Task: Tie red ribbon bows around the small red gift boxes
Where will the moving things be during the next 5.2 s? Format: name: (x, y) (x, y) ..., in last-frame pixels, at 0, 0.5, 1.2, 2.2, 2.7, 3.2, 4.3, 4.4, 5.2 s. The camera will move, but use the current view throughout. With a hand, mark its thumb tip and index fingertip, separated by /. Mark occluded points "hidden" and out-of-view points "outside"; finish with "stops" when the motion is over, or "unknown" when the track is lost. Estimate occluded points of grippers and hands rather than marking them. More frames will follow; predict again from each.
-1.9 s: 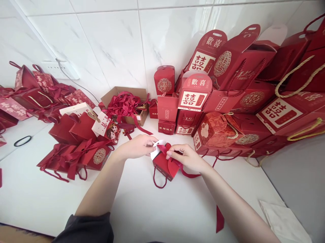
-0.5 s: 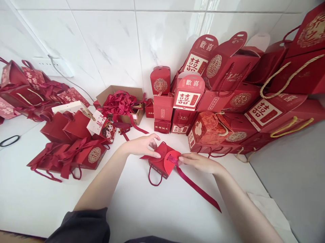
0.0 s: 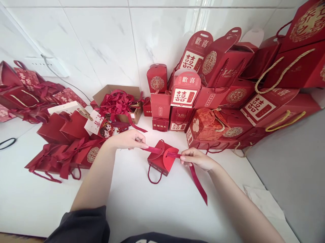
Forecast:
small red gift box with cord handles: (162, 159) (161, 159) (162, 162) (162, 159) (162, 159) (162, 158) (169, 162) stops
red satin ribbon: (175, 156) (167, 150) (161, 134) (159, 130) (159, 130) (172, 133) (170, 132) (168, 138) (167, 145)
left hand: (149, 149)/(142, 150) (143, 142)/(135, 147) (162, 124)/(157, 120) (162, 117)/(158, 121) (161, 117)/(156, 121) (172, 132)/(168, 124) (170, 160)/(172, 159) stops

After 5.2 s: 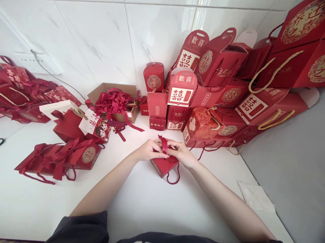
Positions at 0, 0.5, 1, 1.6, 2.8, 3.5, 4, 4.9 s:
red satin ribbon: (164, 144) (173, 144) (162, 159) (155, 160) (168, 156) (166, 159) stops
left hand: (167, 158)/(169, 157) (168, 158)/(169, 159) (169, 152)/(171, 156) (167, 157)/(163, 156) (168, 158)/(168, 159) (162, 151)/(164, 151) (163, 151)/(165, 152) (163, 153)/(165, 154)
right hand: (164, 150)/(160, 147) (187, 137)/(186, 140) (141, 182)/(143, 187) (161, 148)/(161, 150) (172, 158)/(172, 157) (168, 151)/(166, 151) (171, 151)/(166, 150) (176, 149)/(169, 143)

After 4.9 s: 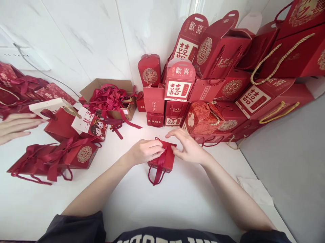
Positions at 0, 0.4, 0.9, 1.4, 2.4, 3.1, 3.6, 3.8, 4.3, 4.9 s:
red satin ribbon: (162, 158) (162, 155) (161, 154) (163, 151) (167, 148) (164, 148) (163, 150) stops
left hand: (160, 151)/(162, 152) (161, 149)/(163, 150) (161, 146)/(162, 149) (161, 149)/(162, 150) (162, 148)/(164, 149) (155, 154)/(144, 156) (152, 156)/(144, 155) (154, 159)/(140, 159) (155, 155)/(148, 157) (146, 161)/(141, 160)
right hand: (173, 147)/(166, 141) (170, 148)/(163, 144) (171, 143)/(167, 140) (175, 140)/(171, 141) (173, 147)/(179, 151) (172, 149)/(177, 154) (173, 150)/(178, 155) (172, 150)/(178, 154) (172, 151)/(178, 153) (173, 148)/(178, 154)

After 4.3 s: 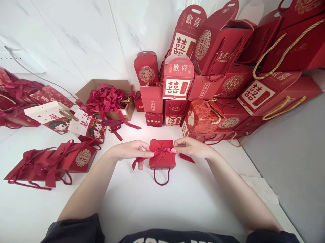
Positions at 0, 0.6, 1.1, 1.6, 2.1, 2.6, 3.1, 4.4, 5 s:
left hand: (155, 157)/(147, 159) (146, 163)/(140, 162) (141, 162)/(144, 155) (147, 152)/(143, 153) (146, 160)/(144, 161) (161, 150)/(161, 150) (161, 154)/(163, 147) (160, 149)/(155, 148) (159, 148)/(155, 148)
right hand: (172, 152)/(178, 154) (173, 149)/(178, 154) (174, 148)/(177, 155) (174, 147)/(179, 153) (172, 149)/(177, 153) (171, 149)/(174, 152) (168, 150)/(162, 148) (162, 147)/(162, 147) (162, 149)/(161, 149)

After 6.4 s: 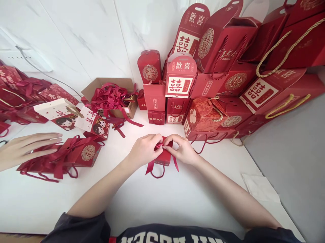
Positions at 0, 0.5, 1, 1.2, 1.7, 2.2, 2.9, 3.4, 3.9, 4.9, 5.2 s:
left hand: (159, 146)/(160, 145) (159, 145)/(159, 149) (158, 145)/(159, 148) (158, 144)/(159, 144) (158, 144)/(154, 148) (154, 149)/(147, 149) (147, 136)/(144, 139) (158, 146)/(160, 146) (146, 147)/(145, 146) (154, 149)/(153, 150) (155, 150)/(152, 150)
right hand: (164, 147)/(166, 147) (163, 146)/(162, 145) (164, 146)/(163, 144) (164, 144)/(164, 145) (165, 144)/(167, 146) (172, 146)/(174, 147) (167, 145)/(165, 146) (161, 149)/(158, 145) (165, 143)/(164, 144) (168, 141)/(167, 142) (177, 153)/(173, 155)

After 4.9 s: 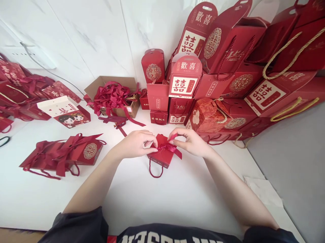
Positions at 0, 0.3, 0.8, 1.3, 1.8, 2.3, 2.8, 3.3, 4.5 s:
red satin ribbon: (166, 146) (166, 149) (165, 151) (163, 149) (167, 150) (166, 150) (165, 151) (164, 154) (168, 155)
left hand: (157, 149)/(156, 149) (158, 149)/(155, 150) (158, 151)/(155, 151) (153, 147)/(148, 147) (164, 148)/(159, 147) (162, 146)/(161, 147) (162, 150)/(160, 147) (165, 151)/(159, 148) (160, 150)/(159, 149)
right hand: (171, 142)/(170, 143) (180, 153)/(176, 155) (184, 157)/(176, 161) (183, 155)/(175, 160) (174, 144)/(178, 146) (174, 154)/(175, 156) (177, 153)/(173, 152) (172, 177)/(177, 178) (168, 147)/(176, 152)

